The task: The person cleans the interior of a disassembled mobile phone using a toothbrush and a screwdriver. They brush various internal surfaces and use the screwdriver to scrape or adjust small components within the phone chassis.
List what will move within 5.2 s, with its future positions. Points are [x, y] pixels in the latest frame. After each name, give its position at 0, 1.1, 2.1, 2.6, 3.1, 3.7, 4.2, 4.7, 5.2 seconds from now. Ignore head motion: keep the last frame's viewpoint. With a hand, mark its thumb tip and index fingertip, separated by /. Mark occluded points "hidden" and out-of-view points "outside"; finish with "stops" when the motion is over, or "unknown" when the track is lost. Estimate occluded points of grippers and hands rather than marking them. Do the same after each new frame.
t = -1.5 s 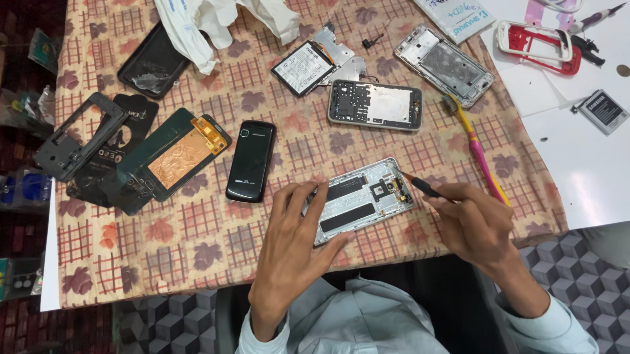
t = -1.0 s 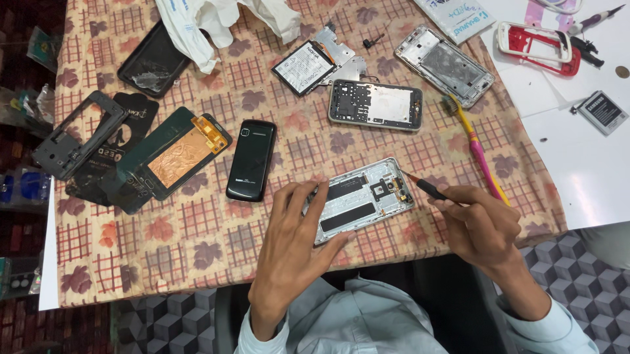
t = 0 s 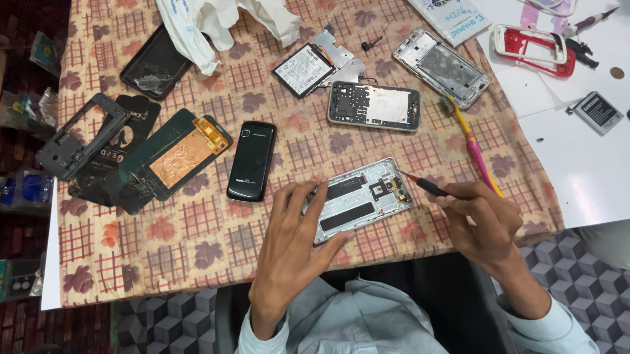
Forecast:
black and orange screwdriver: [439, 192] [442, 185] [442, 186] [442, 186] [442, 188] [441, 190] [453, 187] [430, 204] [429, 207]
left hand: [348, 235]/[322, 181] [348, 236]/[324, 182] [350, 235]/[323, 182] [349, 236]/[323, 182] [349, 236]/[323, 182] [349, 236]/[323, 183] [350, 239]/[322, 178] [369, 215]/[368, 196] [369, 218]/[370, 208]
right hand: [438, 195]/[456, 202] [444, 188]/[450, 186] [445, 188]/[453, 188] [450, 188]/[453, 189] [450, 188]/[453, 191] [451, 190]/[452, 192] [460, 187]/[470, 189] [438, 207]/[444, 203] [437, 207]/[440, 202]

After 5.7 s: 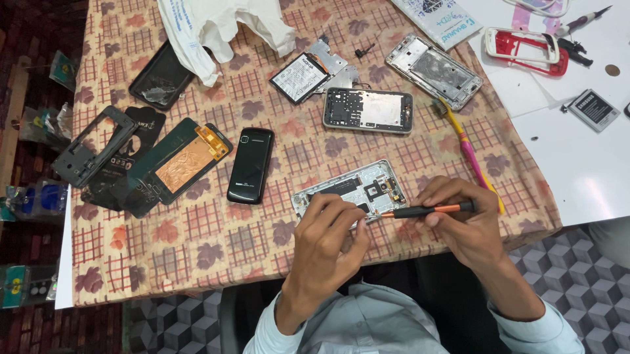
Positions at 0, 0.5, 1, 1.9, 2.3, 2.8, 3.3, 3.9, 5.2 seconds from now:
black and orange screwdriver: [422, 210] [431, 200] [428, 206] [452, 206] [481, 195] [477, 199] [479, 192] [441, 175] [403, 175]
silver phone chassis with black strips: [349, 198] [349, 199] [349, 199] [349, 199] [354, 203] [369, 205] [355, 193] stops
left hand: [361, 225]/[361, 215] [343, 214]/[339, 208] [363, 220]/[366, 209] [317, 218]/[314, 207] [356, 241]/[323, 186] [342, 222]/[352, 200] [337, 197]/[333, 171] [355, 225]/[330, 176] [355, 225]/[328, 175]
right hand: [426, 216]/[428, 204] [440, 201]/[443, 195] [437, 208]/[437, 200] [460, 211]/[462, 202] [489, 197]/[490, 195] [486, 199]/[488, 198] [488, 195]/[489, 194] [437, 182]/[453, 169] [408, 194]/[406, 177]

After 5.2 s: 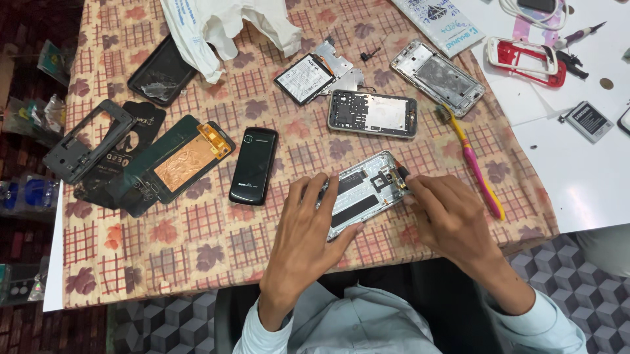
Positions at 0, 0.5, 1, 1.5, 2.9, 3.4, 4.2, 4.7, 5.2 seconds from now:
black and orange screwdriver: [408, 178] [405, 179] [421, 172] [430, 167] [427, 186] [428, 186] [428, 184] [411, 184] [405, 182]
right hand: [411, 197]/[411, 180] [414, 202]/[413, 180] [430, 181]/[424, 166] [447, 182]/[432, 157] [436, 195]/[435, 180] [435, 193]/[434, 178] [444, 196]/[434, 176] [425, 212]/[417, 184] [414, 223]/[414, 184]

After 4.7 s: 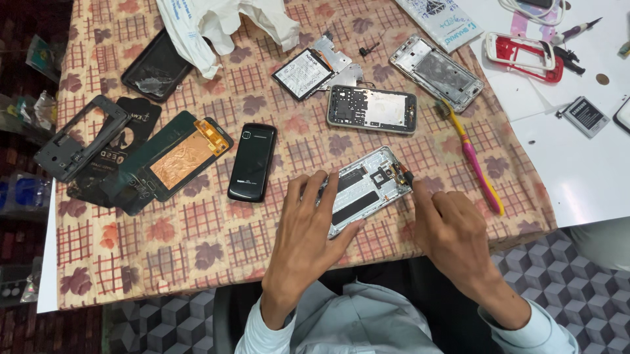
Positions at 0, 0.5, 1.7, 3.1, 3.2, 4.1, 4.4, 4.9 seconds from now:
black and orange screwdriver: [411, 181] [404, 179] [415, 166] [422, 177] [422, 177] [445, 189] [439, 198] [424, 214]
left hand: [359, 223]/[332, 173] [357, 223]/[330, 174] [357, 223]/[331, 175] [358, 225]/[331, 175] [358, 225]/[331, 175] [359, 223]/[332, 176] [367, 227]/[336, 168] [366, 218]/[367, 208]
right hand: [423, 209]/[416, 181] [413, 220]/[413, 181] [430, 190]/[418, 156] [442, 203]/[426, 168] [443, 202]/[425, 166] [446, 197]/[451, 182] [439, 210]/[444, 191] [428, 221]/[425, 209]

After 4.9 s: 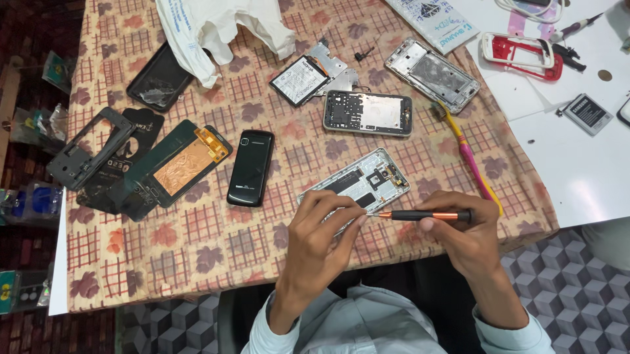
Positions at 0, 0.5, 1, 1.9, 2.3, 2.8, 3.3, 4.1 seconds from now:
black and orange screwdriver: [419, 215] [422, 206] [445, 169] [427, 134] [425, 131] [433, 131] [461, 186] [435, 203]
left hand: [359, 220]/[360, 210] [362, 222]/[360, 211] [358, 229]/[328, 183] stops
right hand: [423, 222]/[421, 210] [420, 213]/[417, 200] [441, 171]/[477, 143] [428, 139]/[445, 98] [425, 136]/[445, 93] [434, 139]/[457, 93] [450, 190]/[494, 184] [430, 205]/[463, 213]

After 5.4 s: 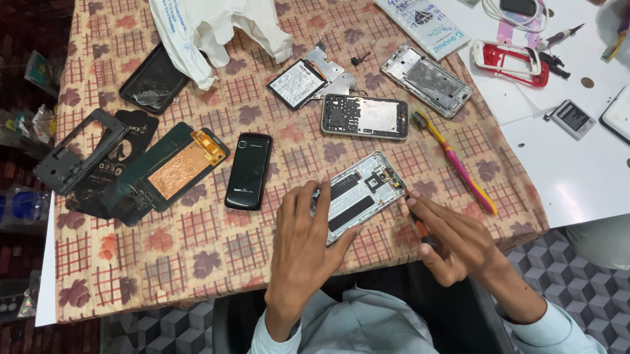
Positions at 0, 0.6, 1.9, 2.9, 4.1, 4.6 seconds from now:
black and orange screwdriver: [416, 220] [415, 224] [427, 220] [413, 212] [401, 174] [402, 173]
left hand: [357, 230]/[324, 183] [355, 229]/[323, 184] [355, 228]/[322, 183] [356, 229]/[322, 184] [356, 230]/[324, 187] [403, 337]/[385, 332]
right hand: [422, 237]/[428, 213] [422, 242]/[421, 203] [421, 224]/[417, 218] [403, 230]/[404, 210] [409, 188]/[400, 170] [409, 185]/[401, 167]

